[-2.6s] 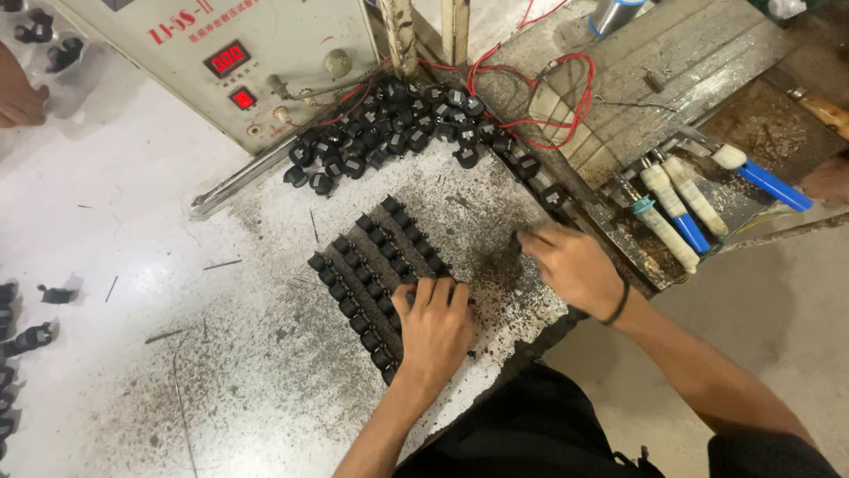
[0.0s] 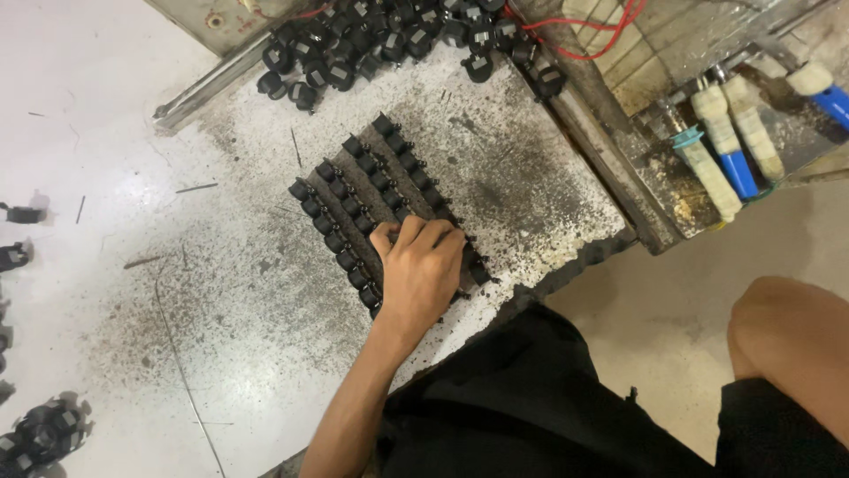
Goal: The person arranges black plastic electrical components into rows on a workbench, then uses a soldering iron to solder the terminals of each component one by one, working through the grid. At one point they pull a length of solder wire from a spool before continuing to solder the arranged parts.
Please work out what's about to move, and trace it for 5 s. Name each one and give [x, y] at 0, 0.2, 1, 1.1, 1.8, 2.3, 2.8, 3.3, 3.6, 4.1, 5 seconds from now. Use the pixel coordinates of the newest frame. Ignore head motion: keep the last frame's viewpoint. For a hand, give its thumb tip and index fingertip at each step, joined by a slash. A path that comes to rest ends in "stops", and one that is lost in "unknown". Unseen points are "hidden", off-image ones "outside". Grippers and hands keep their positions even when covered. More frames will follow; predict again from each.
black plastic component: [548, 80] [548, 80] [543, 91] [511, 122] [408, 109] hidden hidden hidden hidden hidden hidden
black plastic component: hidden hidden hidden hidden [473, 75] [418, 113] hidden hidden hidden hidden hidden
black plastic component: hidden hidden hidden hidden hidden hidden [444, 65] [432, 125] hidden hidden hidden
black plastic component: hidden hidden hidden hidden hidden hidden hidden hidden [461, 86] [449, 137] hidden
left hand: [455, 244]/[459, 240] [457, 243]/[461, 239] [473, 273]/[476, 267] [473, 270]/[476, 263] [404, 106]/[406, 86] [421, 108]/[429, 91] [431, 138]/[430, 111] [429, 130]/[431, 104] [428, 135]/[424, 93] [437, 151]/[430, 106] [455, 185]/[430, 89]

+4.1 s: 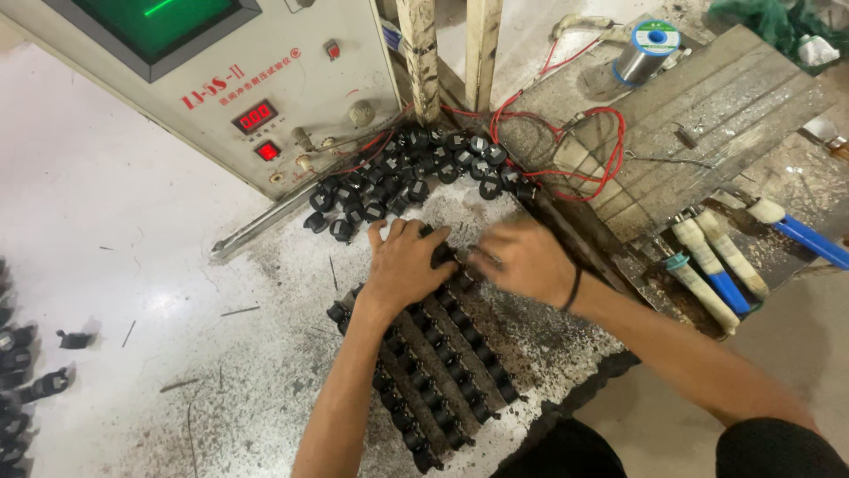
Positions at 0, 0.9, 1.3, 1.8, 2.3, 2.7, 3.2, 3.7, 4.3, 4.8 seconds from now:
black plastic component: [467, 259] hidden hidden hidden hidden hidden [465, 281] stops
black plastic component: hidden [518, 224] [491, 307] hidden hidden hidden [478, 297] stops
black plastic component: hidden [506, 178] [506, 178] [522, 305] [512, 308] [503, 310] [490, 312] stops
black plastic component: hidden hidden hidden hidden [497, 159] [510, 239] [510, 341] [505, 336] [500, 330] [500, 330]
black plastic component: hidden hidden hidden hidden hidden [505, 224] [503, 231] [541, 367] [513, 347] [513, 347]
left hand: [454, 268]/[446, 230] [472, 299]/[447, 218] [475, 302]/[449, 219] [489, 321]/[460, 222] [492, 318]/[463, 220] [495, 311]/[461, 227] [493, 329]/[491, 328] [501, 350]/[500, 347] [428, 219]/[426, 204] [360, 328]/[340, 301]
right hand: [475, 249]/[481, 239] [537, 244]/[518, 215] [494, 297]/[497, 289] [533, 312]/[519, 294] [473, 190]/[473, 158] [512, 260]/[492, 236] [516, 337]/[521, 330] [537, 369]/[544, 360] [525, 380]/[531, 357] [566, 354]/[565, 341]

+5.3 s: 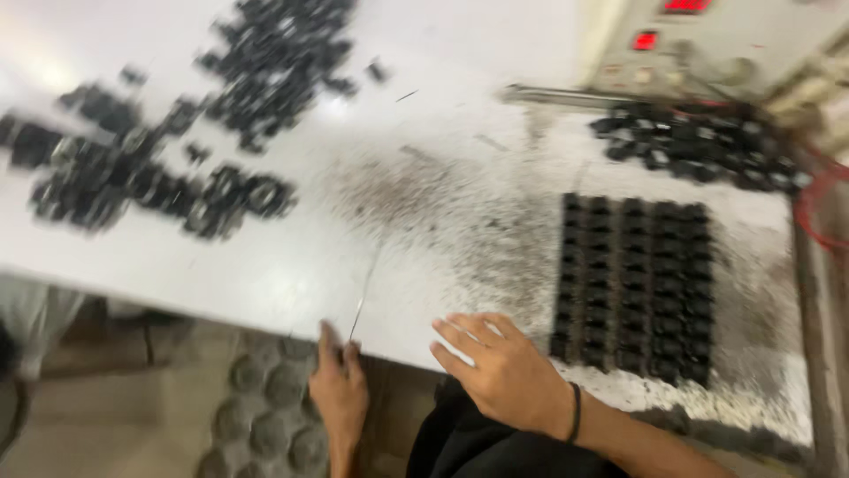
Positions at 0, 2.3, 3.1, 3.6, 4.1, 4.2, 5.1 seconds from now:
length of solder wire: [363, 292] [464, 415] [589, 445] [694, 471] outside outside outside
left hand: [352, 348]/[327, 332] [327, 403]/[314, 413] [616, 460]/[612, 460] [647, 455]/[648, 466] [610, 460]/[601, 464] [615, 463]/[613, 470] outside
right hand: [463, 372]/[442, 350] [750, 406]/[769, 386] outside outside outside outside outside

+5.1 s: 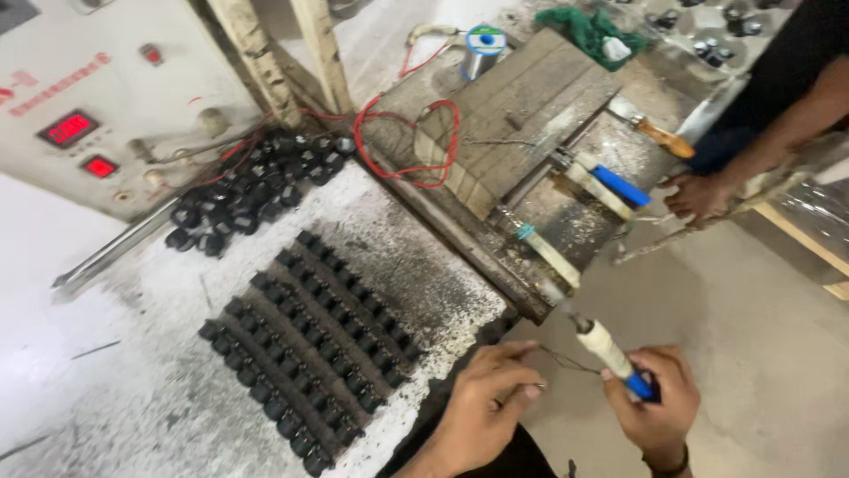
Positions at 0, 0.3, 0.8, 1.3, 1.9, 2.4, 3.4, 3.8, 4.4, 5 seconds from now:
soldering iron with blue and taped handle: [610, 353] [467, 332] [582, 358] [579, 384] [515, 386] [559, 379] [453, 359] [454, 358] [459, 350] [564, 361]
length of solder wire: [537, 386] [451, 353] hidden hidden [429, 378] [427, 360] hidden hidden hidden [420, 384]
left hand: [529, 393]/[533, 382] [480, 340]/[485, 331] [397, 382]/[401, 359] [427, 392]/[426, 367] [435, 389]/[437, 359] [425, 376]/[418, 355] [418, 369]/[413, 346] [413, 364]/[409, 339] [417, 363]/[410, 338] [426, 384]/[425, 356]
right hand: [608, 367]/[632, 355] [491, 410]/[509, 388] [586, 367]/[565, 344] [574, 397]/[563, 364] [514, 401]/[503, 391] [553, 391]/[544, 355] [442, 368]/[439, 351] [439, 368]/[437, 351] [446, 373]/[447, 344] [567, 376]/[549, 346]

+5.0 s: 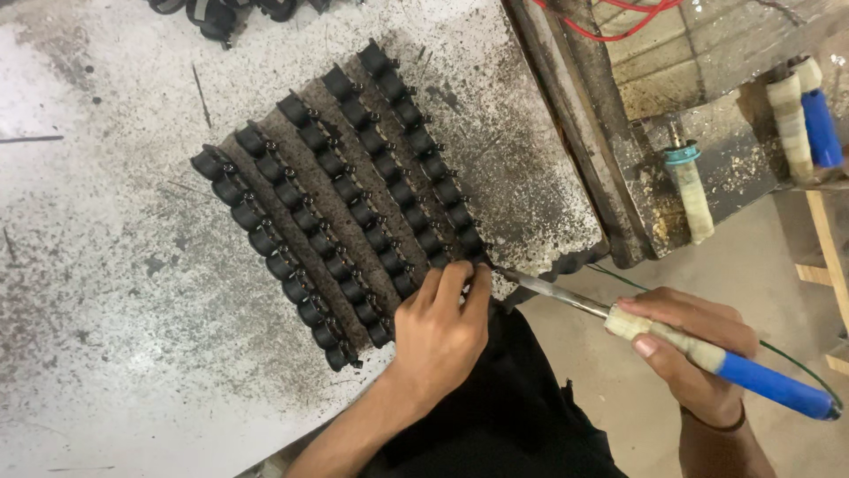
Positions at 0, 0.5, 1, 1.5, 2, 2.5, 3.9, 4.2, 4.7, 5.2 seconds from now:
soldering iron with blue and taped handle: [677, 343] [685, 339] [664, 358] [678, 321] [665, 326] [675, 293] [650, 261] [598, 304] [652, 244] [661, 246]
length of solder wire: [464, 295] [478, 290] hidden hidden hidden hidden [466, 208] [458, 198] [446, 180] [452, 185]
left hand: [470, 295]/[480, 267] [483, 301]/[489, 271] [475, 290]/[482, 261] [458, 276]/[471, 240] [471, 276]/[480, 249] [447, 277]/[449, 238] [440, 238]/[452, 214] [449, 240]/[462, 212] [416, 205]/[434, 172] [426, 213]/[436, 196]
right hand: [642, 339]/[630, 299] [645, 332]/[632, 292] [622, 341]/[619, 301] [651, 315]/[633, 282] [621, 300]/[621, 266] [657, 282]/[634, 256] [624, 246]/[609, 221] [562, 286]/[563, 243] [627, 238]/[610, 211] [618, 232]/[614, 202]

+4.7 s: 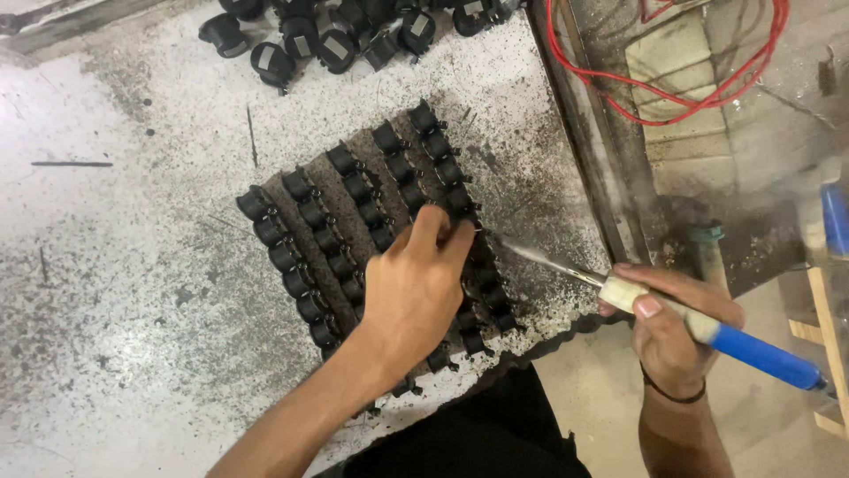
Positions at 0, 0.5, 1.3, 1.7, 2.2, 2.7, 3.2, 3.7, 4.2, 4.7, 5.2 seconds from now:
soldering iron with blue and taped handle: [670, 312] [684, 322] [651, 326] [685, 278] [656, 282] [675, 260] [650, 247] [666, 235] [643, 208] [620, 204] [632, 163]
length of solder wire: [475, 231] [480, 236] hidden hidden [367, 406] [363, 397] [359, 388] [356, 386] [354, 384] [360, 378] [344, 348]
left hand: [443, 253]/[465, 223] [452, 260]/[463, 245] [466, 274]/[476, 245] [450, 262]/[464, 240] [453, 236]/[467, 220] [441, 248]/[468, 230] [440, 213]/[453, 194] [450, 223]/[462, 205] [428, 184]/[440, 169] [442, 182]/[449, 160] [402, 133]/[420, 108]
right hand: [646, 304]/[630, 274] [643, 304]/[638, 270] [605, 305]/[609, 267] [657, 261]/[636, 240] [613, 262]/[615, 234] [640, 238]/[624, 226] [619, 222]/[613, 210] [615, 215]/[613, 190] [613, 193]/[602, 176] [582, 194]/[588, 163] [602, 152]/[589, 127]

